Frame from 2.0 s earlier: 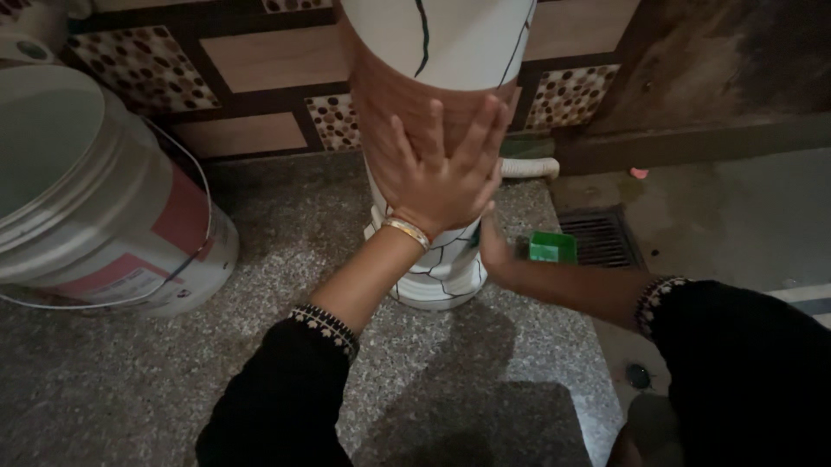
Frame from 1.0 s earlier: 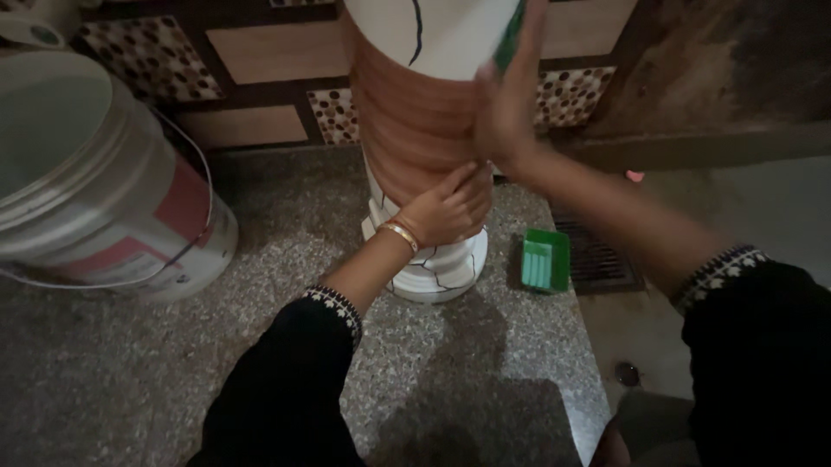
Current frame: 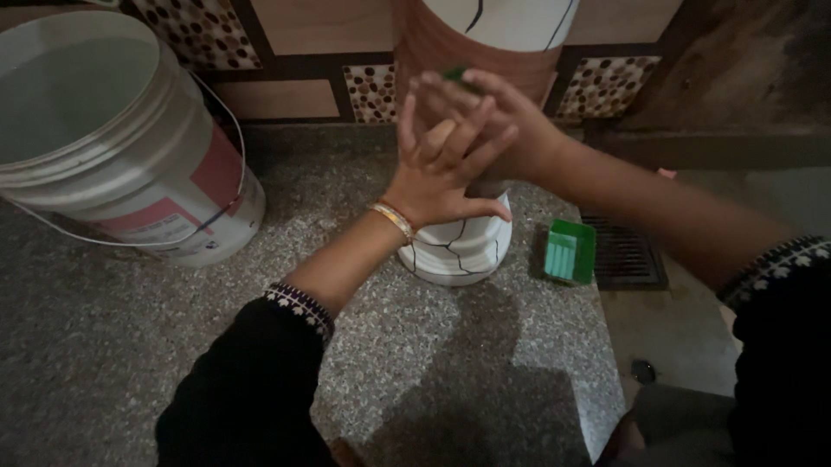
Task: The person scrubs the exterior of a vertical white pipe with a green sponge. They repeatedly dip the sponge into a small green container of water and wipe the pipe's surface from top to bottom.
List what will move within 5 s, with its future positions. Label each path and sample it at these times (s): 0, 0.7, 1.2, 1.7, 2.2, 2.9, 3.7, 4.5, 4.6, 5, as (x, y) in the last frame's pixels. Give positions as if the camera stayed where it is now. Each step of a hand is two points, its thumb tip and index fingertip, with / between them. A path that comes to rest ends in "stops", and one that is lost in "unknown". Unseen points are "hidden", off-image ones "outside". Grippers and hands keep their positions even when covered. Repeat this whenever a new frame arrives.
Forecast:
green scrubbing sponge: (454, 77) hidden hidden hidden hidden hidden hidden hidden (482, 222) (471, 242)
left hand: (508, 221)/(514, 135) (505, 143)/(502, 83) (438, 69)/outside (488, 125)/(423, 43) (486, 163)/(435, 98) (483, 154)/(430, 101) (489, 164)/(443, 116) (485, 189)/(446, 160) (486, 192)/(445, 162) (492, 214)/(459, 184)
right hand: (439, 166)/(410, 114) (452, 257)/(410, 217) (404, 167)/(386, 137) (413, 270)/(389, 214) (498, 243)/(463, 245) (542, 119)/(515, 117) (562, 62)/(526, 60) (501, 198)/(503, 181) (501, 199)/(500, 184) (501, 169)/(480, 169)

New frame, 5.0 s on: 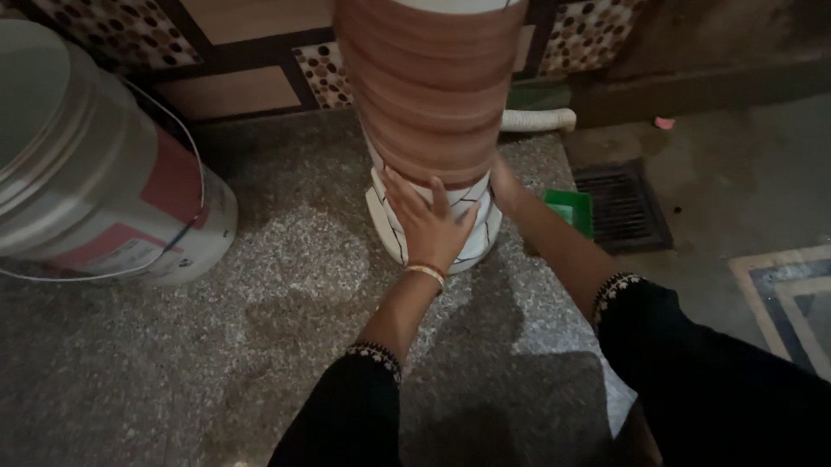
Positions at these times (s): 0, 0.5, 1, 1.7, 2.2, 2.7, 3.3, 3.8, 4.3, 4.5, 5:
green scrubbing sponge: (462, 234) (451, 259) (442, 282) (437, 269) (434, 259) (466, 238) (500, 216) hidden hidden hidden hidden
left hand: (481, 204)/(434, 181) (471, 231)/(445, 203) (444, 301)/(434, 236) (368, 216)/(329, 200) (441, 228)/(377, 198) (469, 229)/(380, 203) (467, 230)/(380, 205) (455, 233)/(382, 201) (389, 214)/(370, 201) (363, 185)/(353, 176) (389, 197)/(379, 172)
right hand: (489, 145)/(466, 146) (458, 248)/(482, 217) (456, 296)/(433, 266) (385, 229)/(363, 199) (445, 273)/(437, 237) (498, 160)/(473, 159) (490, 215)/(494, 203) (430, 303)/(427, 278) (350, 243)/(345, 222) (362, 223)/(355, 196) (422, 266)/(402, 238)

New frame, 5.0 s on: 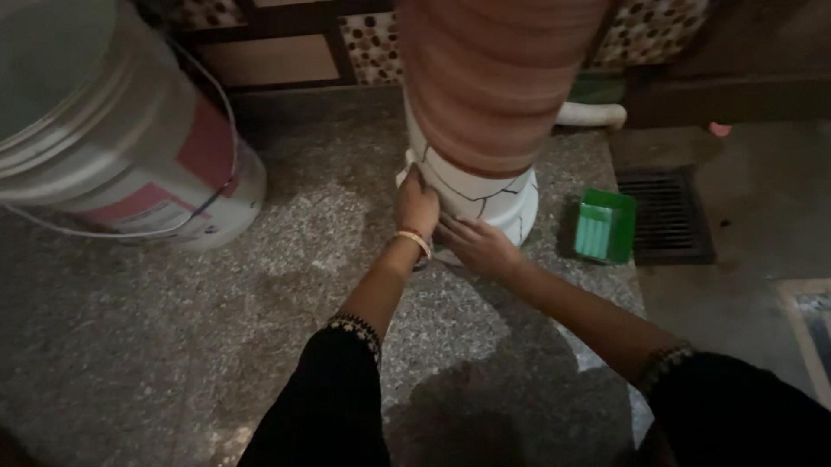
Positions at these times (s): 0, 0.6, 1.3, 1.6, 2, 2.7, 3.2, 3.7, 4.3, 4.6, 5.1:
green scrubbing sponge: hidden (514, 209) (539, 181) (540, 203) (529, 212) (505, 230) (430, 221) (458, 233) (494, 250) (514, 227) (542, 195)
left hand: (425, 180)/(417, 154) (509, 211)/(418, 177) (511, 215)/(420, 177) (509, 214)/(419, 178) (510, 217)/(421, 179) (495, 222)/(426, 184) (416, 183)/(412, 173) (400, 178)/(395, 171) (483, 246)/(421, 207) (496, 234)/(428, 200) (477, 242)/(423, 204)
right hand: (452, 255)/(434, 224) (506, 209)/(530, 186) (535, 184)/(523, 181) (521, 211)/(533, 198) (525, 157)/(515, 151) (485, 238)/(531, 212) (426, 261)/(419, 229) (392, 235)/(388, 208) (493, 260)/(506, 225) (534, 168)/(523, 160) (543, 192)/(533, 195)

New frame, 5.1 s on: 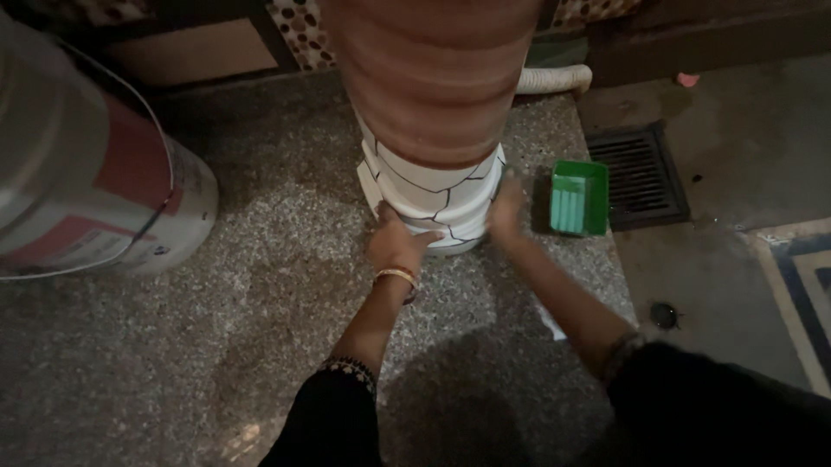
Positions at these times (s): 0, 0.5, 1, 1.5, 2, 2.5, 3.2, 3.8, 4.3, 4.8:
green scrubbing sponge: (509, 176) (478, 217) (450, 221) (419, 225) hidden hidden outside outside hidden hidden
left hand: (442, 238)/(380, 202) (433, 240)/(379, 207) (432, 242)/(372, 205) (394, 241)/(378, 203) (353, 181)/(326, 177) outside outside unknown
right hand: (509, 174)/(501, 176) (487, 208)/(506, 203) (507, 127)/(487, 120) (410, 266)/(402, 228) (376, 181)/(346, 152) (328, 16)/outside outside unknown

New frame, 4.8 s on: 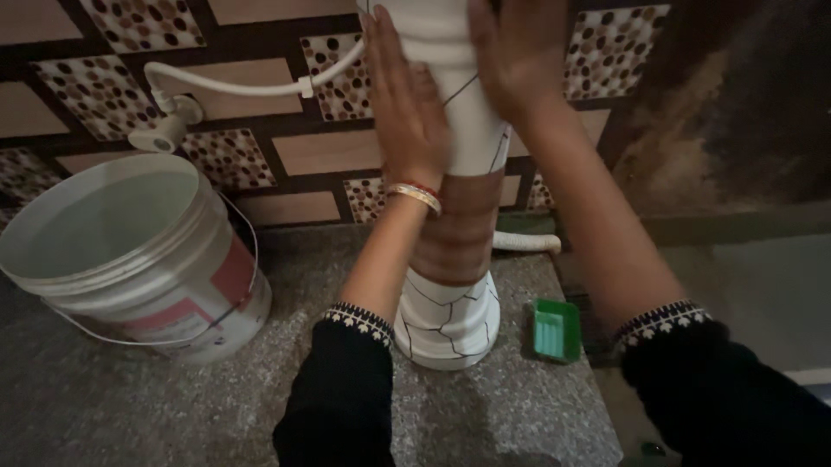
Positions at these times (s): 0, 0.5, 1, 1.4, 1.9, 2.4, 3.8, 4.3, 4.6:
green scrubbing sponge: (478, 53) (444, 35) outside outside (380, 0) hidden (541, 4) (537, 30) (552, 1)
left hand: (420, 70)/(382, 23) (586, 92)/outside outside outside (475, 78)/outside (455, 58)/outside (482, 45)/outside (524, 60)/outside (522, 73)/outside

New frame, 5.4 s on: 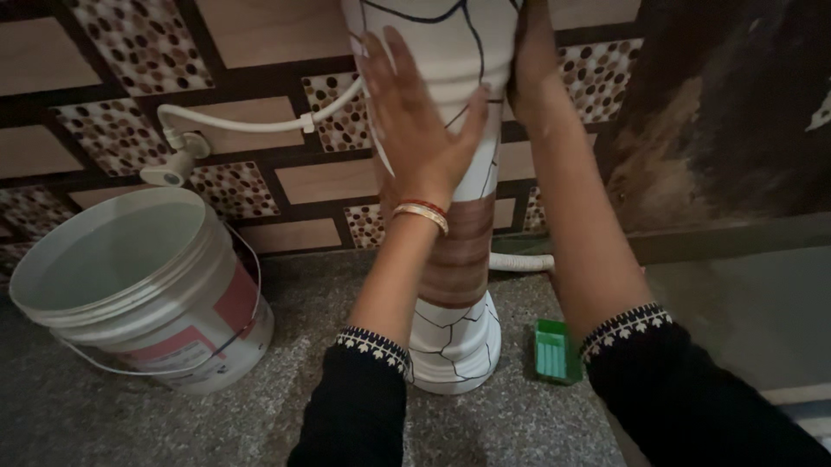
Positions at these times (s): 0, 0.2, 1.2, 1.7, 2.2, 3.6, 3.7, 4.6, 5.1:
green scrubbing sponge: hidden hidden (371, 40) hidden hidden (465, 67) (476, 95) (516, 49) hidden
left hand: (485, 90)/(387, 35) (489, 104)/(397, 39) (492, 69)/(427, 11) unknown
right hand: (535, 7)/outside outside (466, 66)/(498, 12) (480, 68)/(532, 23) (463, 59)/(496, 13) (481, 132)/(488, 73) (485, 114)/(497, 71) (500, 82)/(515, 52) (504, 89)/(475, 94)

